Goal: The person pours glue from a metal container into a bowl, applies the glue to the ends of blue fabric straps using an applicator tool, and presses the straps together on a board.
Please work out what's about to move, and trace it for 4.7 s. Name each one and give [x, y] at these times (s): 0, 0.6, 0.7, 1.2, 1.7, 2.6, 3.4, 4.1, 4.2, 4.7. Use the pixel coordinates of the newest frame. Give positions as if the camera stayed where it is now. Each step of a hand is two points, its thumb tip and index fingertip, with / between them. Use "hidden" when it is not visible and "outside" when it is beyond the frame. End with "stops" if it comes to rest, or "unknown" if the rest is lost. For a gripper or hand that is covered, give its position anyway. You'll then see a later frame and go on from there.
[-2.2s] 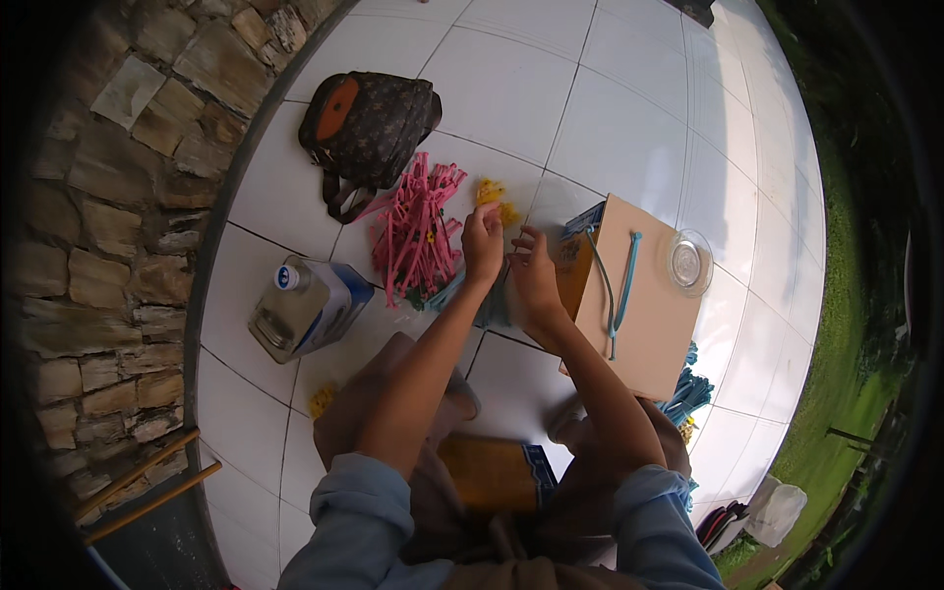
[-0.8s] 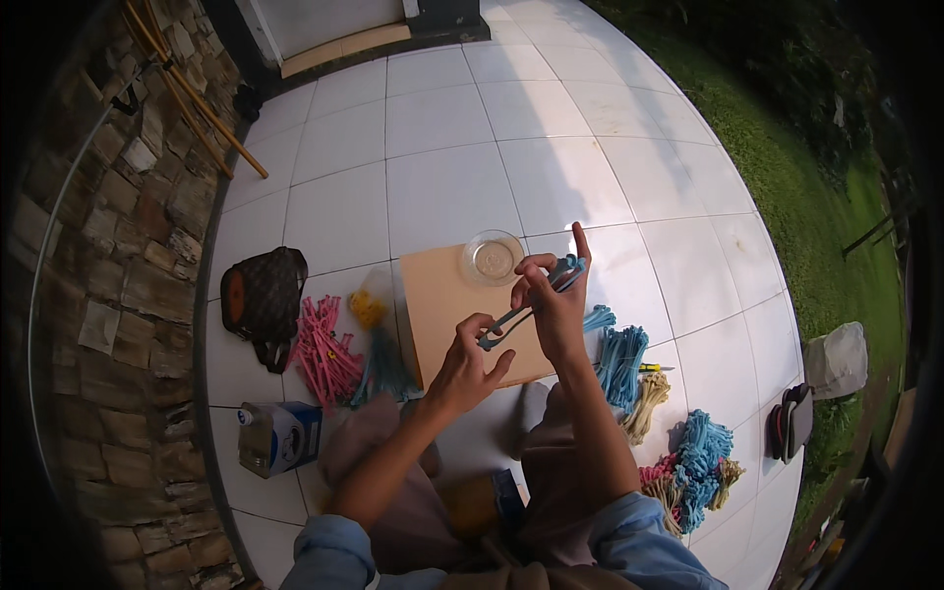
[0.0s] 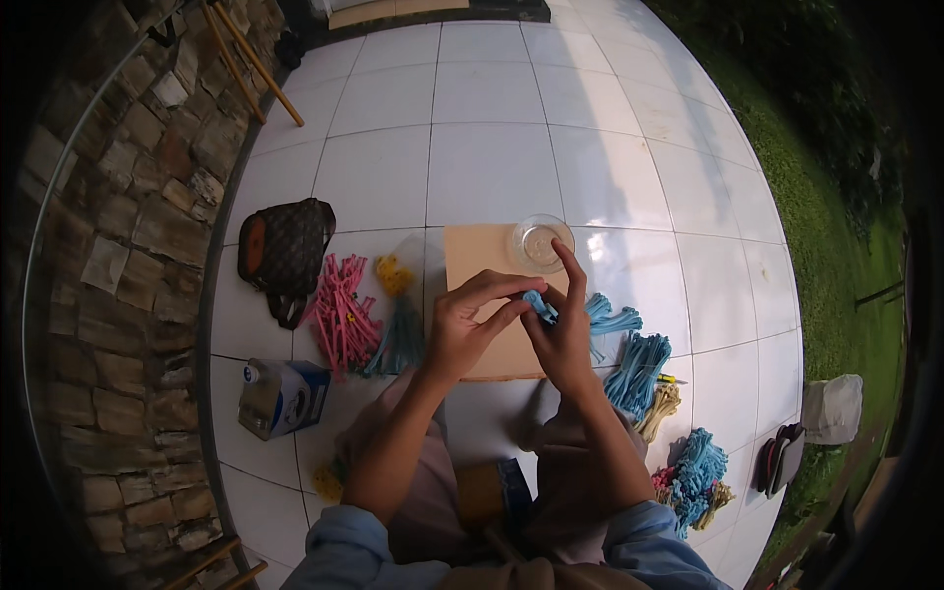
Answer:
blue fabric strap: [540, 305] [537, 289] [522, 284] [496, 260] [558, 227] [577, 241] [581, 233] [535, 273] [539, 275] [575, 277]
blue fabric strap: [543, 310] [543, 295] [531, 293] [557, 214] [516, 232] [588, 271] [573, 263] [547, 282] [551, 277] [596, 274]
left hand: [527, 307]/[535, 281] [520, 284]/[517, 263] [497, 270]/[494, 251] [443, 243]/[439, 230] [553, 282]/[560, 269] [544, 278]/[533, 267] [489, 269]/[493, 238] [538, 282]/[526, 279] [539, 281]/[527, 278] [586, 278]/[584, 267]
right hand: [525, 306]/[568, 240] [538, 302]/[590, 246] [534, 304]/[579, 243] [573, 280]/[604, 235] [561, 288]/[596, 241] [606, 268]/[643, 233] [588, 279]/[636, 230] [592, 275]/[640, 250] [570, 277]/[617, 259] [616, 285]/[633, 232]

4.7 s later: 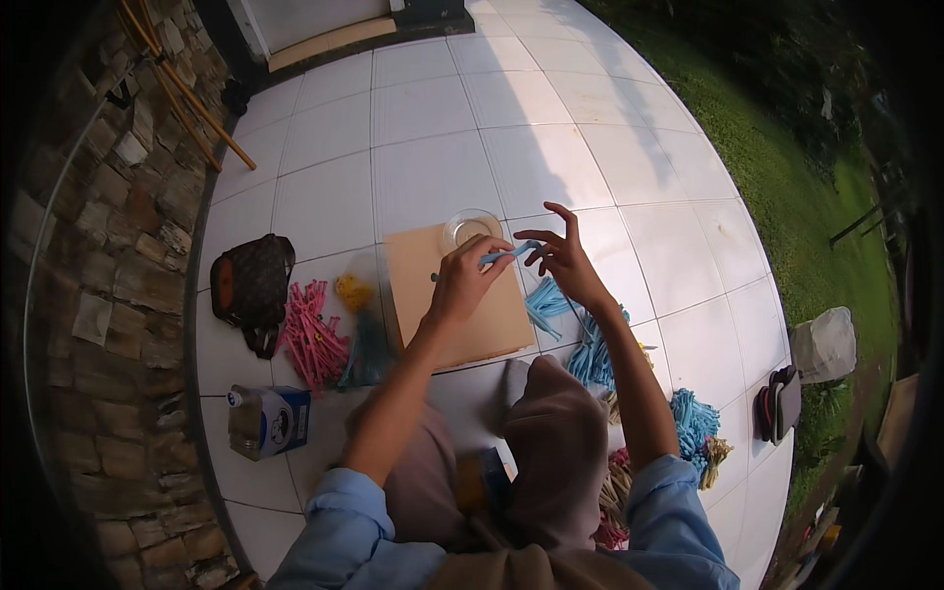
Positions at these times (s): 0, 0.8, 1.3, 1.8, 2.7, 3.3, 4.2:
blue fabric strap: [499, 257] [499, 282] [498, 281] [496, 281] [492, 283] [493, 282] [500, 282]
blue fabric strap: [519, 251] [536, 314] [535, 311] [522, 279] hidden hidden [526, 279]
left hand: [508, 256]/[504, 246] [477, 288]/[483, 279] stops
right hand: [543, 258]/[550, 206] [524, 272]/[536, 234] [525, 277]/[537, 241] [522, 283]/[532, 250] [535, 288]/[502, 271] [533, 288]/[499, 272] [528, 290]/[518, 265]

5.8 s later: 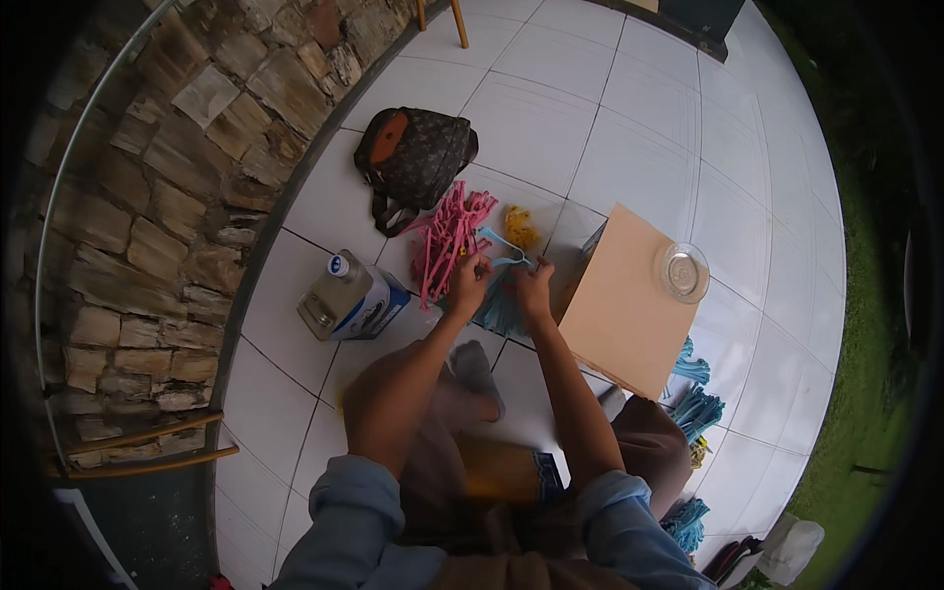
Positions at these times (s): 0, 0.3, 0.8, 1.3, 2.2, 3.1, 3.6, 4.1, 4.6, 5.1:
blue fabric strap: [504, 248] [519, 255] [474, 230] stops
small bunch of blue fabric straps: hidden hidden hidden hidden [680, 375] [635, 353] [728, 342] [748, 370] [728, 335] [741, 346]
left hand: [486, 270]/[486, 266] [491, 289]/[490, 286] [526, 223]/[523, 212] [608, 300]/[595, 252] [703, 322]/[703, 307] [650, 384]/[638, 376] [740, 371]/[731, 371] [724, 360]/[734, 351] [731, 349]/[729, 334] [755, 355]/[739, 358]
right hand: [515, 267]/[535, 255] [514, 300]/[531, 298] [559, 270]/[561, 251] [659, 344]/[692, 330] [709, 362]/[722, 348] [651, 390]/[663, 374] [747, 381]/[762, 367] [777, 384]/[791, 384] [742, 356]/[776, 325] [765, 361]/[778, 327]

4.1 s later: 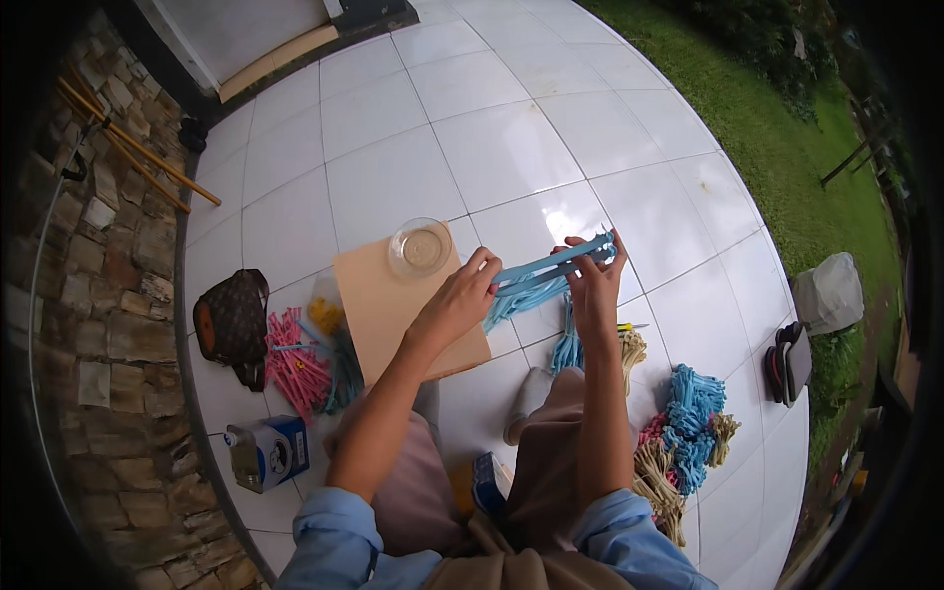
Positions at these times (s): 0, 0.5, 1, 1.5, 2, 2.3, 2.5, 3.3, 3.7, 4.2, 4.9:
small bunch of blue fabric straps: [546, 265] [471, 270] [482, 270] [488, 280] [526, 271] [457, 254] [466, 255] [469, 277] [473, 276] [461, 262] [482, 268]
left hand: [493, 289]/[495, 273] [462, 287]/[451, 277] [477, 275]/[481, 284] [500, 271]/[491, 289] [518, 265]/[513, 298] [458, 236]/[479, 249] [470, 240]/[487, 253] [434, 253]/[426, 225] [418, 247]/[410, 225] [373, 235]/[362, 228] [407, 281]/[379, 271]
right hand: [575, 253]/[609, 230] [482, 281]/[504, 218] [482, 274]/[499, 221] [493, 257]/[507, 214] [578, 262]/[570, 227] [568, 289]/[578, 240] [544, 288]/[563, 228] [486, 296]/[503, 223] [498, 272]/[535, 205] [500, 258]/[519, 214] [517, 271]/[553, 191]

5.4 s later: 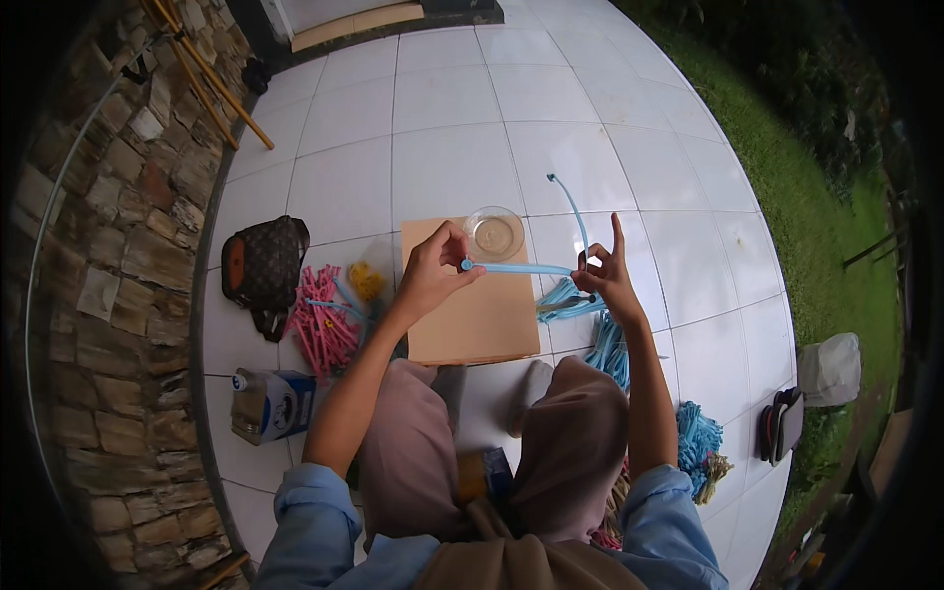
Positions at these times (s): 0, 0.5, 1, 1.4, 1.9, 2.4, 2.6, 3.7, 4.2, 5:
small bunch of blue fabric straps: [540, 270] [520, 288] [524, 290] [521, 285] [519, 288] [516, 288] [514, 287] [519, 287] [519, 286] [511, 277]
left hand: [481, 273]/[462, 252] [478, 303]/[481, 290] [500, 296]/[495, 285] [496, 291]/[490, 284] [491, 293]/[488, 287] [488, 293]/[485, 285] [488, 293]/[486, 285] [496, 292]/[490, 286] [496, 294]/[503, 289] [497, 295]/[502, 290]
right hand: [574, 275]/[614, 217] [552, 293]/[583, 241] [549, 292]/[575, 240] [543, 284]/[569, 230] [537, 286]/[560, 237] [532, 284]/[554, 235] [527, 284]/[553, 233] [533, 283]/[552, 245] [540, 287]/[529, 268] [545, 293]/[520, 286]

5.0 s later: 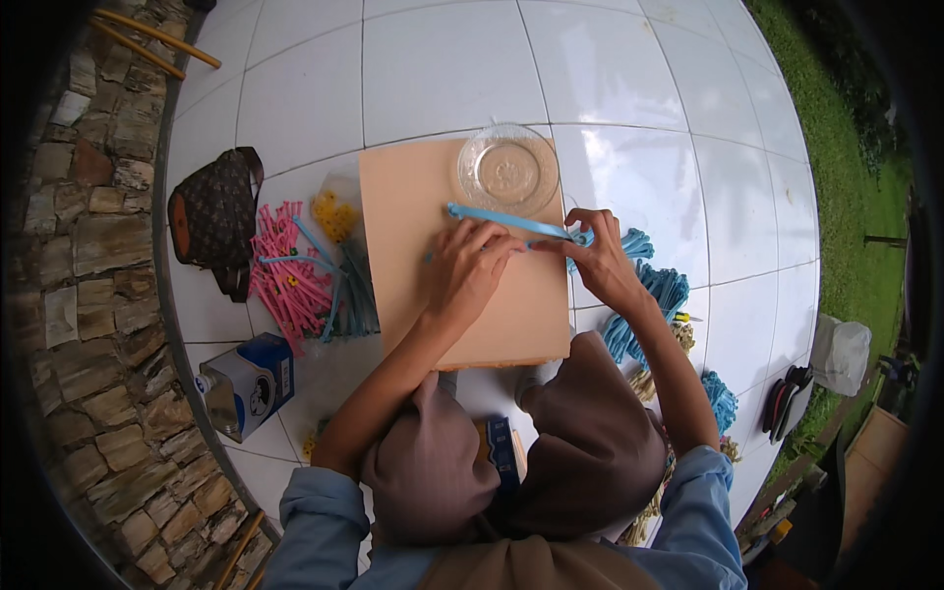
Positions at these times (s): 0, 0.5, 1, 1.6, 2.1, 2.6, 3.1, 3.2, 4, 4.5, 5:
small bunch of blue fabric straps: [531, 229] [514, 226] [523, 228] [527, 229] [528, 228] [547, 265] hidden hidden outside outside outside
left hand: [511, 255]/[517, 249] [515, 256]/[519, 250] [515, 255]/[520, 251] [514, 252]/[517, 247] [514, 251]/[517, 246] [518, 279]/[511, 279] [710, 588]/outside outside outside outside outside
right hand: [577, 251]/[544, 244] [531, 213]/[523, 183] [563, 216]/[554, 188] [562, 266]/[547, 244] [569, 264]/[549, 241] [594, 269]/[612, 236] unknown

